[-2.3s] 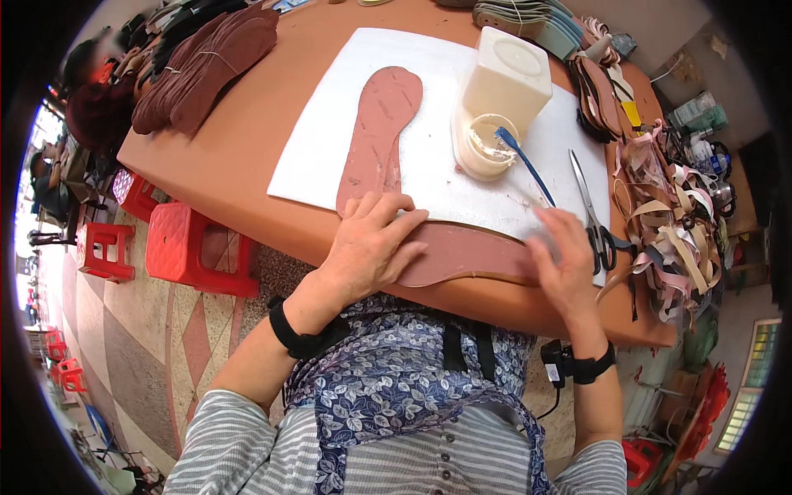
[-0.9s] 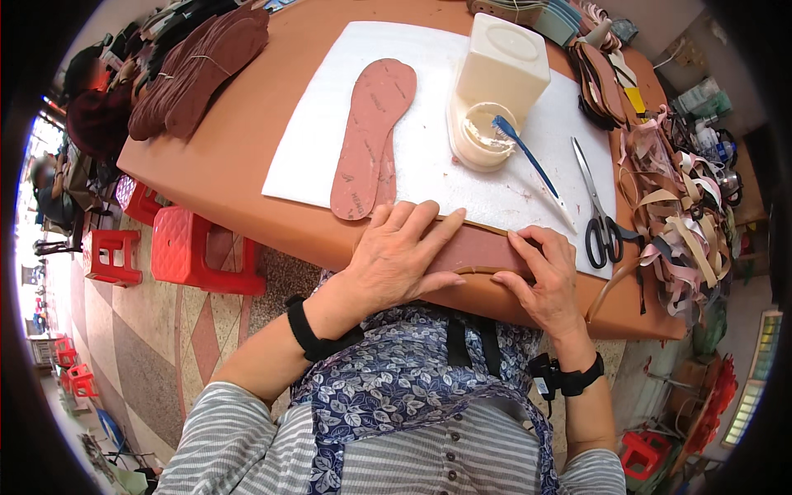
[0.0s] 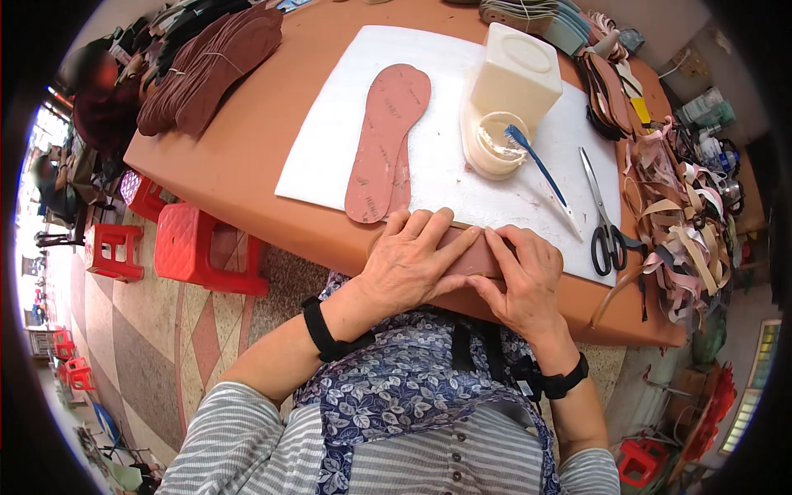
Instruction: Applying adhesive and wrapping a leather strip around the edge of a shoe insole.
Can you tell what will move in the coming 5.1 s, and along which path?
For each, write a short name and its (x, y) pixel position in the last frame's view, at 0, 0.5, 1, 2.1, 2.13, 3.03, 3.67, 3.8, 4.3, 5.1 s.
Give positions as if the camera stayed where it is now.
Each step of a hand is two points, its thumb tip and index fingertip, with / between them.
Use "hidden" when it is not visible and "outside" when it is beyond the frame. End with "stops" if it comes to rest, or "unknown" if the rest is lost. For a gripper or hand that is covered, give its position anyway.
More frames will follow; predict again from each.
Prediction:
pink insole with brown leather edging: (471, 254) (480, 255) (483, 254) (467, 253) (467, 253) (462, 273) (647, 188) (652, 156) (619, 106) (617, 98)
left hand: (465, 282)/(476, 229) (464, 280)/(462, 219) (450, 274)/(449, 224) (427, 292)/(426, 222) (431, 291)/(429, 220) (390, 281)/(395, 230) (389, 213)/(383, 173) (391, 215)/(383, 176) unknown
right hand: (471, 280)/(492, 231) (497, 276)/(519, 240) (532, 272)/(548, 248) (515, 286)/(555, 242) (515, 287)/(555, 242) (540, 310)/(543, 286) (656, 253)/(643, 246) (666, 213)/(653, 204) (635, 154)/(638, 146) (637, 254)/(638, 240)

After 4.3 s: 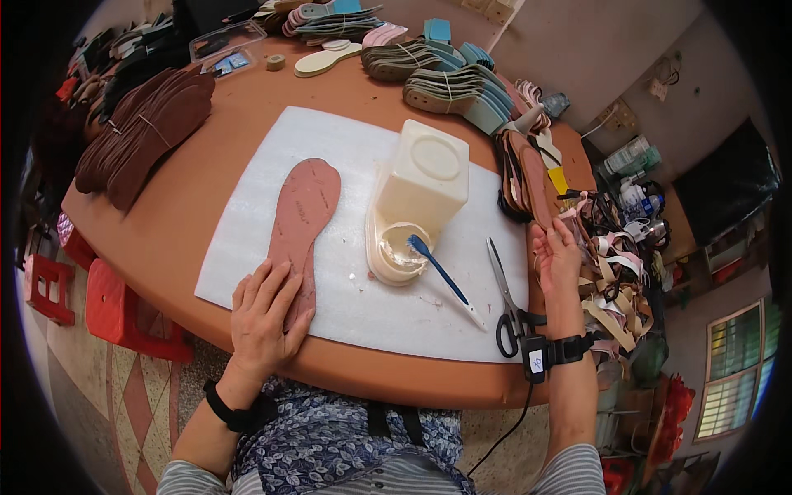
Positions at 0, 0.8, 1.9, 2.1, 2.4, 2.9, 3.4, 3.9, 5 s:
right hand: (548, 228)/(553, 217) (546, 325)/(548, 312) (535, 369)/(543, 354) (533, 370)/(541, 355) (530, 371)/(538, 356) (536, 365)/(541, 352) (543, 354)/(545, 344) (542, 352)/(544, 342) unknown

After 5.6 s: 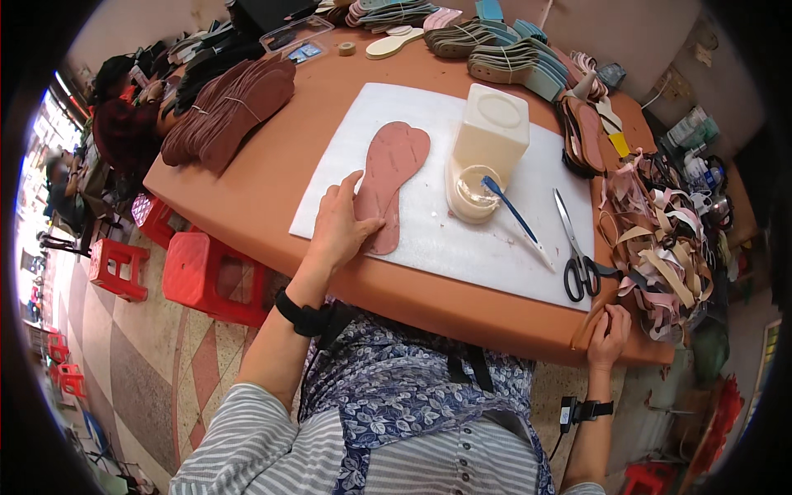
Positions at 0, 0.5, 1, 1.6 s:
pair of plain pink insoles: (386, 183) (364, 187) (377, 203) (378, 205)
left hand: (378, 223)/(358, 174) (342, 214)/(344, 202) (362, 243)/(363, 228) (366, 247)/(368, 231)

